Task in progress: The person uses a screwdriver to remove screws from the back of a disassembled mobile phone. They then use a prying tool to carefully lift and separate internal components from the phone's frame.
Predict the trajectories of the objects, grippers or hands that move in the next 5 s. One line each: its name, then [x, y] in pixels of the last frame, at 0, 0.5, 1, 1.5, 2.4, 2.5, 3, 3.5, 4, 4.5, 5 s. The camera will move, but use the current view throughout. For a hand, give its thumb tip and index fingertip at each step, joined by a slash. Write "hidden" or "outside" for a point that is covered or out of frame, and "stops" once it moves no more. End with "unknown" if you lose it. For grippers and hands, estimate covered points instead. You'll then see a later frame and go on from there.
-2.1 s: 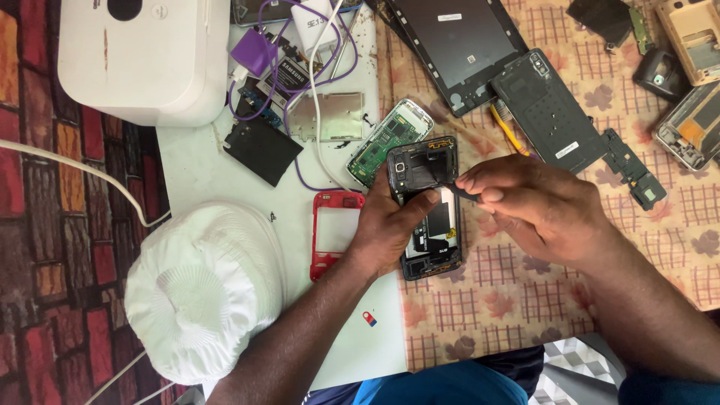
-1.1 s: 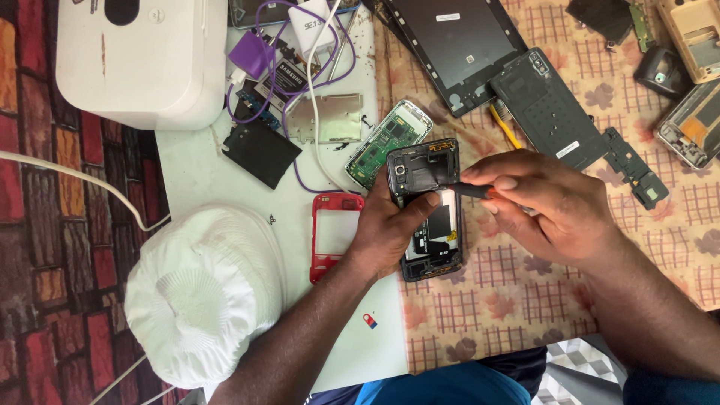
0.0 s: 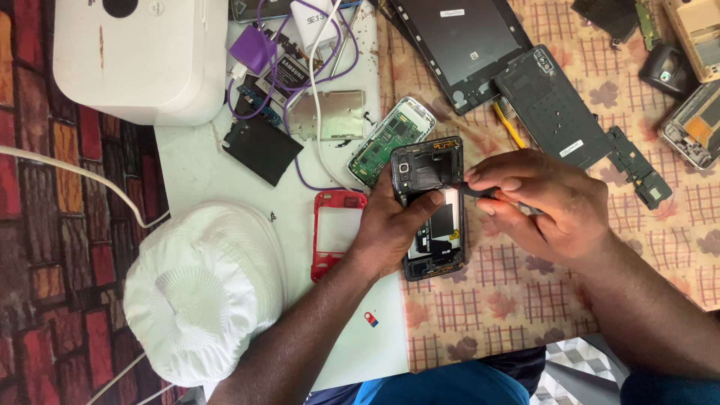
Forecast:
black smartphone with back removed: [430, 208] [431, 208] [433, 209] [442, 211] [444, 214] stops
orange and black screwdriver: [501, 197] [500, 199] [499, 191] [486, 212] [485, 215] [484, 215] [481, 212] [488, 204] [488, 203] [493, 196] [487, 206]
left hand: [440, 193]/[423, 156] [442, 194]/[421, 157] [440, 202]/[427, 155] [441, 221]/[431, 149] [444, 224]/[432, 140] [445, 222]/[432, 140] [452, 216]/[431, 141] [449, 218]/[430, 143] stops
right hand: [479, 210]/[504, 184] [483, 205]/[496, 173] [484, 204]/[523, 166] [476, 220]/[500, 189] [472, 222]/[521, 209] [469, 222]/[517, 208] [474, 217]/[513, 202] [481, 212]/[517, 178] [486, 214]/[553, 174] [484, 212]/[537, 171] [491, 216]/[519, 189]

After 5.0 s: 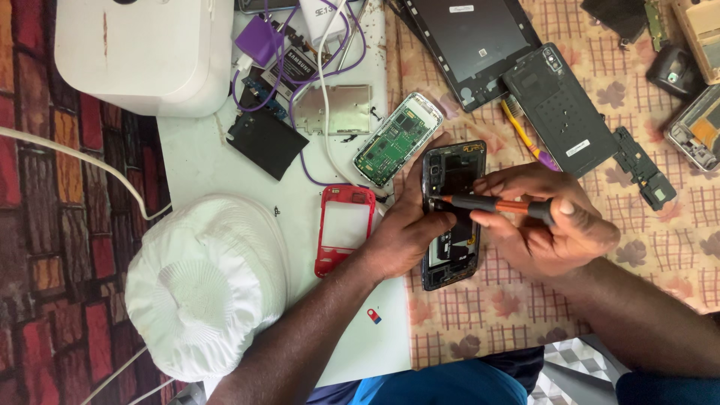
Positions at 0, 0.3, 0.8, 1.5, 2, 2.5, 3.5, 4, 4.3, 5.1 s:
black smartphone with back removed: [453, 215] [452, 215] [455, 216] [453, 217] [455, 217] [456, 217] [410, 173] [420, 151] [402, 144] [425, 154]
orange and black screwdriver: [496, 205] [487, 213] [494, 205] [493, 208] [497, 212] [498, 201] [482, 182] [494, 167] [517, 148] [572, 117]
left hand: [450, 219]/[437, 143] [451, 218]/[432, 148] [452, 219]/[441, 142] [451, 221]/[440, 145] [455, 221]/[443, 143] [451, 222]/[442, 145] [413, 176]/[395, 139] [435, 195]/[424, 155] [418, 181]/[416, 140] [440, 207]/[440, 150]
right hand: [499, 216]/[531, 188] [480, 225]/[546, 210] [484, 219]/[553, 197] [479, 238]/[550, 208] [483, 233]/[559, 206] [477, 223]/[560, 190] [461, 212]/[461, 201] [468, 192]/[468, 186] [482, 171]/[485, 165] [559, 111]/[542, 125]

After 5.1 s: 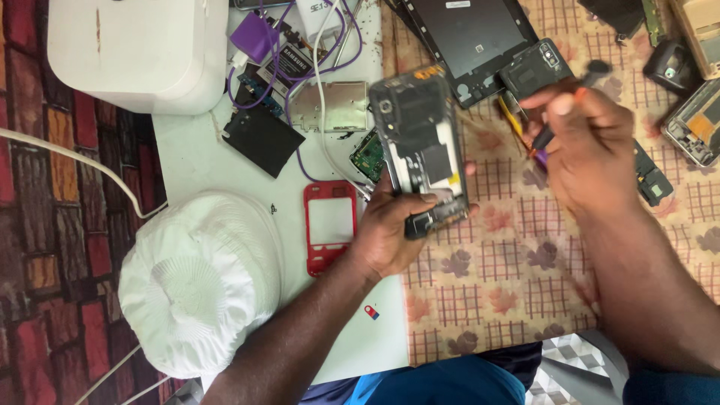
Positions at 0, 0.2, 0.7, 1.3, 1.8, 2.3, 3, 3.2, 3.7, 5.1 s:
black smartphone with back removed: [420, 150] [410, 141] [416, 141] [409, 137] stops
orange and black screwdriver: [565, 111] [560, 127] [526, 160] [507, 167] [495, 179] [491, 192] [492, 190] [485, 193] [487, 194] [490, 200]
left hand: [435, 201]/[435, 146] [426, 196]/[420, 132] [430, 181]/[411, 133] [425, 182]/[406, 129] stops
right hand: [552, 105]/[535, 119] [549, 123]/[529, 132] [504, 185]/[506, 164] [487, 184]/[525, 111] [473, 197]/[501, 144] [468, 207]/[489, 175] [472, 203]/[488, 170] [471, 204]/[478, 171] [475, 206]/[485, 171] [482, 199]/[482, 174]

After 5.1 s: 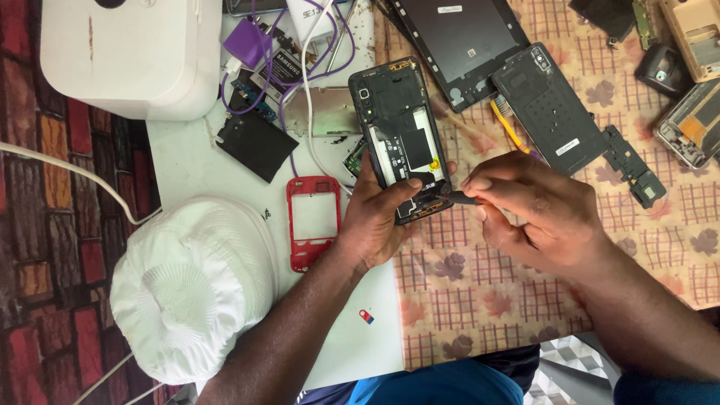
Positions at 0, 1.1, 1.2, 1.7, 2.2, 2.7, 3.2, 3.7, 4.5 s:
orange and black screwdriver: [486, 204] [486, 201] [485, 196] [486, 190] [486, 186] [486, 193] [501, 190] [498, 191] [497, 198]
right hand: [477, 202]/[477, 179] [467, 216]/[479, 189] [462, 208]/[476, 176] [470, 205]/[480, 168] [473, 199]/[487, 159] [461, 221]/[478, 177] [486, 200]/[503, 168] [481, 202]/[496, 170] [480, 209]/[487, 182]

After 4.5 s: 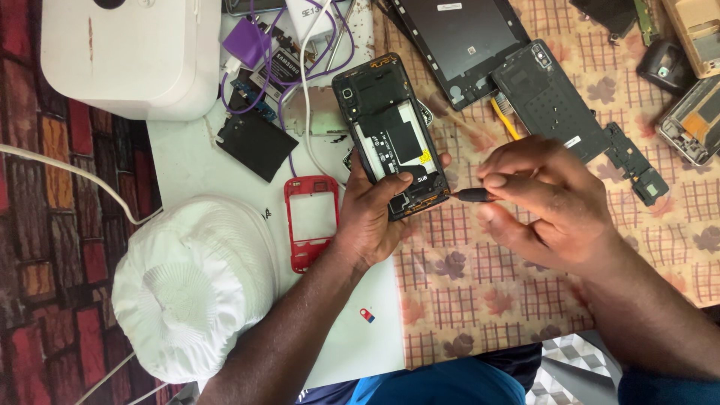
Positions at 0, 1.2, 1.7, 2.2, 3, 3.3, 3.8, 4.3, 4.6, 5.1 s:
orange and black screwdriver: [497, 196] [495, 193] [499, 193] [477, 208] [481, 194] [475, 181] [492, 171] [488, 177] [488, 179] [486, 186]
right hand: [480, 207]/[486, 179] [485, 207]/[495, 169] [486, 207]/[499, 178] [463, 214]/[479, 200] [459, 207]/[493, 181] [452, 205]/[481, 170] [466, 204]/[526, 141] [467, 210]/[509, 152] [468, 211]/[508, 154] [469, 214]/[498, 163]

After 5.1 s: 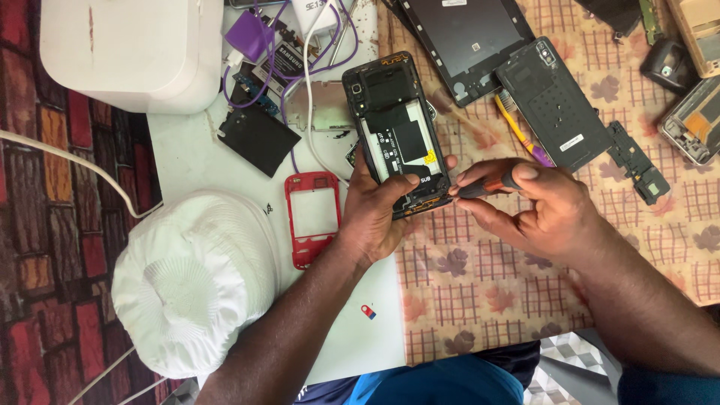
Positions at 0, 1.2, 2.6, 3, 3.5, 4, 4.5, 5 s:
orange and black screwdriver: [489, 185] [488, 182] [487, 177] [486, 177] [544, 164] [653, 69] [651, 66] hidden
green and black screwdriver: hidden hidden hidden hidden [647, 164] [647, 164] [647, 164] [606, 128]
right hand: [471, 213]/[503, 161] [468, 204]/[505, 159] [470, 209]/[511, 154] [472, 203]/[509, 155] [520, 136]/[504, 109] [651, 87]/[649, 42] [617, 108]/[640, 108] [626, 106]/[632, 90]

